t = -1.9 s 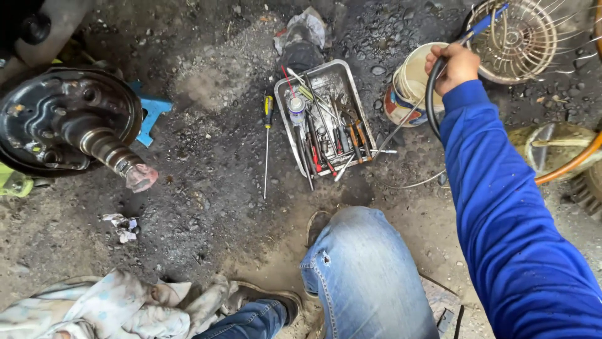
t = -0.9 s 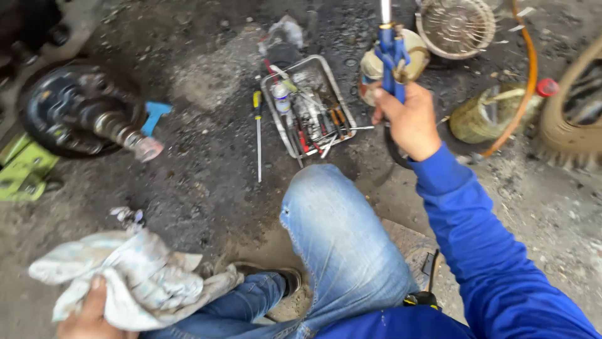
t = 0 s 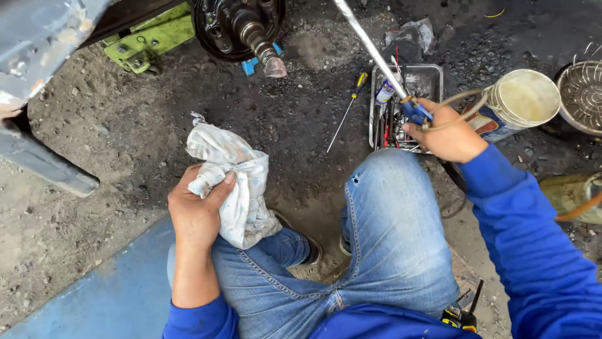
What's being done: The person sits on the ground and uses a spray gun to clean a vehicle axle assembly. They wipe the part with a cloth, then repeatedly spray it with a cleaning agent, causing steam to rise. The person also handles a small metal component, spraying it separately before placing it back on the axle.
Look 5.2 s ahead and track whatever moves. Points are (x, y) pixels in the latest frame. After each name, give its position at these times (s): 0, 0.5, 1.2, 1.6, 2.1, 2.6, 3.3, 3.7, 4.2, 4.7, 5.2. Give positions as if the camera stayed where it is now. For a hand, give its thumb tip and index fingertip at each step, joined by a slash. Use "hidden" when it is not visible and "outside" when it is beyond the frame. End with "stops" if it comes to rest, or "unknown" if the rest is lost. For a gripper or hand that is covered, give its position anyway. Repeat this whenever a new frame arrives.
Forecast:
blue spray gun with long metal nozzle: (412, 109) (343, 85) (321, 61) (314, 59) (307, 67) (302, 75) (299, 69) (299, 70) (297, 69) (297, 70) (307, 70)
dirty white rag: (235, 184) (242, 183) (208, 189) (212, 185) (229, 201) (234, 192) (227, 195) (222, 200) stops
left hand: (234, 178)/(220, 175) (230, 180)/(220, 173) (233, 186)/(222, 184) (222, 182)/(213, 182) (222, 180)/(221, 174) (233, 179)/(234, 175) (229, 181)/(232, 177) stops
right hand: (405, 127)/(408, 100) (366, 108)/(348, 76) (324, 84)/(316, 59) (321, 81)/(311, 55) (316, 83)/(305, 76) (312, 94)/(303, 82) (310, 87)/(303, 77) (308, 88)/(301, 82) (308, 87)/(303, 82) (309, 88)/(303, 86) (317, 89)/(311, 85)

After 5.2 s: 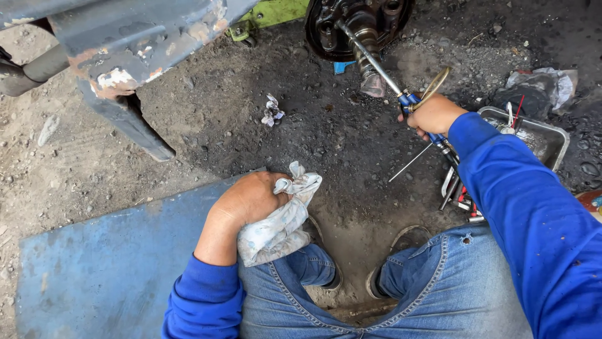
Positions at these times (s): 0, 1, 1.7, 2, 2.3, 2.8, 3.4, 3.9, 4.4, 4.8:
blue spray gun with long metal nozzle: (407, 99) (402, 92) (405, 95) (403, 95) (406, 94) (430, 97) (427, 102) (417, 97) (424, 111) (425, 113)
dirty white rag: (278, 220) (276, 220) (276, 220) (277, 221) (280, 207) (71, 305) (209, 299) hidden hidden hidden
left hand: (287, 195)/(291, 188) (286, 196)/(289, 189) (285, 195)/(289, 189) (287, 197)/(290, 190) (282, 181)/(280, 180) outside (318, 165)/(314, 153) (478, 92)/(460, 100) (432, 94)/(437, 110) (430, 94)/(432, 118)
right hand: (410, 122)/(405, 115) (405, 115)/(399, 111) (409, 120)/(404, 115) (407, 119)/(401, 114) (411, 117)/(405, 110) (428, 122)/(419, 112) (431, 145)/(435, 132) (410, 100)/(420, 94) (544, 194)/(567, 166) (509, 303)/(503, 307)

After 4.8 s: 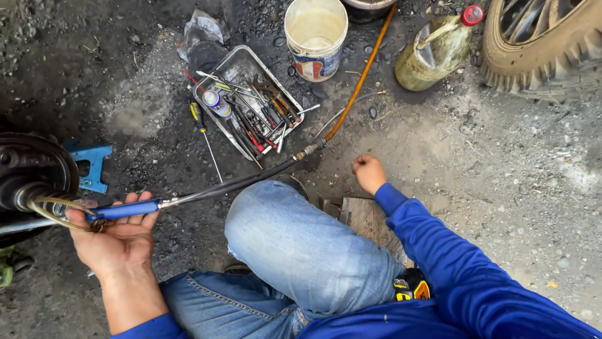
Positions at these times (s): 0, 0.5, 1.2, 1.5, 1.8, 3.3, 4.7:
blue spray gun with long metal nozzle: (99, 214) (99, 213) (100, 213) (103, 210) (101, 204) (98, 199) (86, 198)
dirty yellowish plastic jug: (433, 54) (433, 54) (429, 51) (424, 57) (402, 118) (391, 134) (337, 136)
red bottle cap: (472, 15) (472, 15) (471, 11) (470, 22) (439, 91) (419, 129) hidden
clear siphon tube: (340, 113) (340, 113) (340, 113) (340, 113) (340, 113) (340, 113) (331, 144)
left hand: (70, 213)/(115, 202) (72, 213)/(118, 203) (72, 213)/(114, 198) (74, 210)/(118, 195) (71, 204)/(115, 195) (63, 199)/(107, 189) (49, 198)/(97, 183)
right hand: (353, 160)/(354, 165) (346, 154)/(347, 155) (428, 40)/(441, 32) (454, 42)/(446, 51) (423, 106)/(417, 116) (423, 139)/(418, 120) (330, 151)/(332, 151)

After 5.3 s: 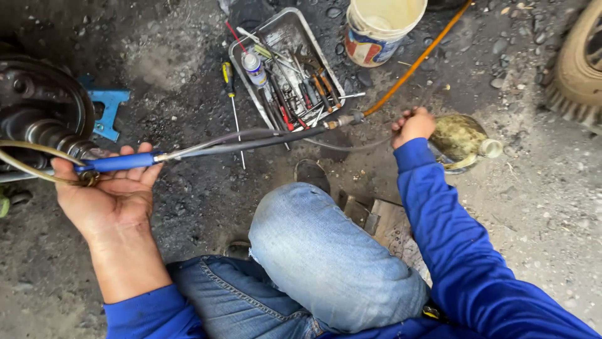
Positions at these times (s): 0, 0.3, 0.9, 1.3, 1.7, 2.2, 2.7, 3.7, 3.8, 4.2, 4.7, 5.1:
blue spray gun with long metal nozzle: (94, 166) (98, 166) (102, 170) (109, 174) (118, 175) (120, 169) (107, 170) (107, 165) (109, 165) (135, 159) (116, 154) (134, 143)
clear siphon tube: (357, 148) (395, 129) (381, 152) (389, 133) (384, 132) (418, 164) (444, 220) (371, 165) (368, 166) hidden hidden hidden
left hand: (61, 161)/(110, 152) (62, 162)/(107, 150) (63, 166)/(117, 152) (75, 172)/(122, 160) (87, 172)/(133, 161) (83, 163)/(124, 153) (71, 170)/(121, 152) (69, 167)/(122, 147) (72, 164)/(124, 147) (93, 157)/(137, 150) (70, 170)/(133, 174) (45, 256)/(53, 267)
right hand: (414, 110)/(411, 111) (507, 63)/(498, 63) (444, 62)/(442, 55) (481, 48)/(483, 35) (443, 55)/(444, 52) (520, 84)/(506, 75) (558, 172)/(547, 181) (470, 183)/(472, 154) (443, 174)/(453, 149) (225, 162)/(199, 113) (159, 160)/(140, 144) (151, 161)/(143, 146)

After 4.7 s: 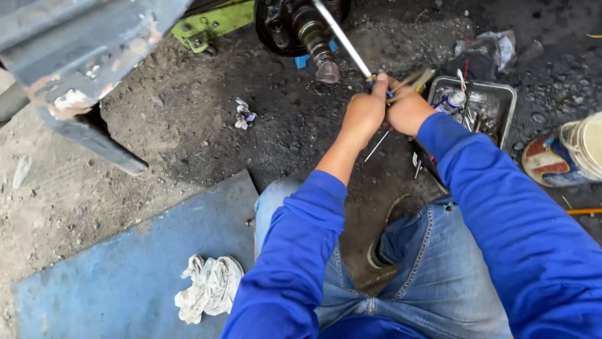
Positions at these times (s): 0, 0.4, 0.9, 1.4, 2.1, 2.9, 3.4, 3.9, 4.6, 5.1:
blue spray gun with long metal nozzle: (376, 85) (368, 86) (359, 83) (362, 78) (374, 67) (375, 71) (360, 79) (353, 81) (354, 78) (355, 77)
left hand: (381, 73)/(375, 105) (301, 105)/(277, 114) (258, 117)/(248, 130) (238, 123)/(230, 135) (225, 129)/(220, 139) (226, 127)/(221, 138) (226, 127)/(221, 137) (227, 127)/(222, 137) (228, 129)/(224, 139) (225, 133)/(215, 147)
right hand: (380, 111)/(374, 91) (366, 106)/(365, 93) (363, 106)/(363, 84) (366, 98)/(363, 81) (376, 91)/(379, 71) (375, 94)/(380, 73) (364, 102)/(365, 82) (361, 103)/(365, 85) (360, 99)/(364, 86) (359, 98)/(363, 99)

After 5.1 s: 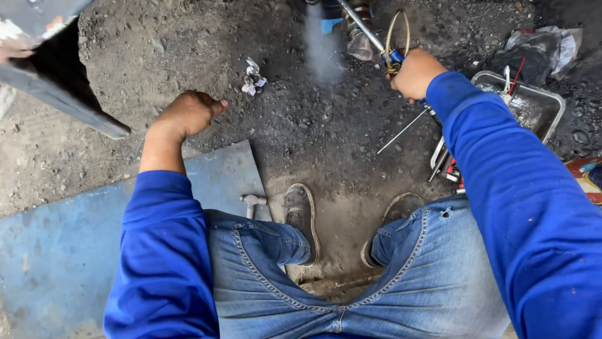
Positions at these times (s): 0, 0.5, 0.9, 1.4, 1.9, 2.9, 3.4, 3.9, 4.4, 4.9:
blue spray gun with long metal nozzle: (392, 58) (394, 55) (392, 58) (397, 61) (398, 56) (396, 61) (386, 66) (392, 63) (438, 76) (435, 79)
left hand: (230, 103)/(217, 117) (241, 98)/(223, 115) (246, 99)/(229, 109) (245, 97)/(230, 110) (243, 99)/(224, 114) (246, 101)/(235, 110) (248, 97)/(240, 97) (217, 115)/(198, 110) (236, 105)/(219, 100) (236, 106)/(219, 100)
right hand: (392, 85)/(396, 87) (394, 83)/(397, 82) (392, 84)/(389, 84) (398, 85)/(391, 85) (400, 83)/(392, 84) (397, 87)/(402, 81) (399, 87)/(403, 80) (405, 83)/(405, 76) (443, 103)/(448, 102) (436, 108)/(444, 109)

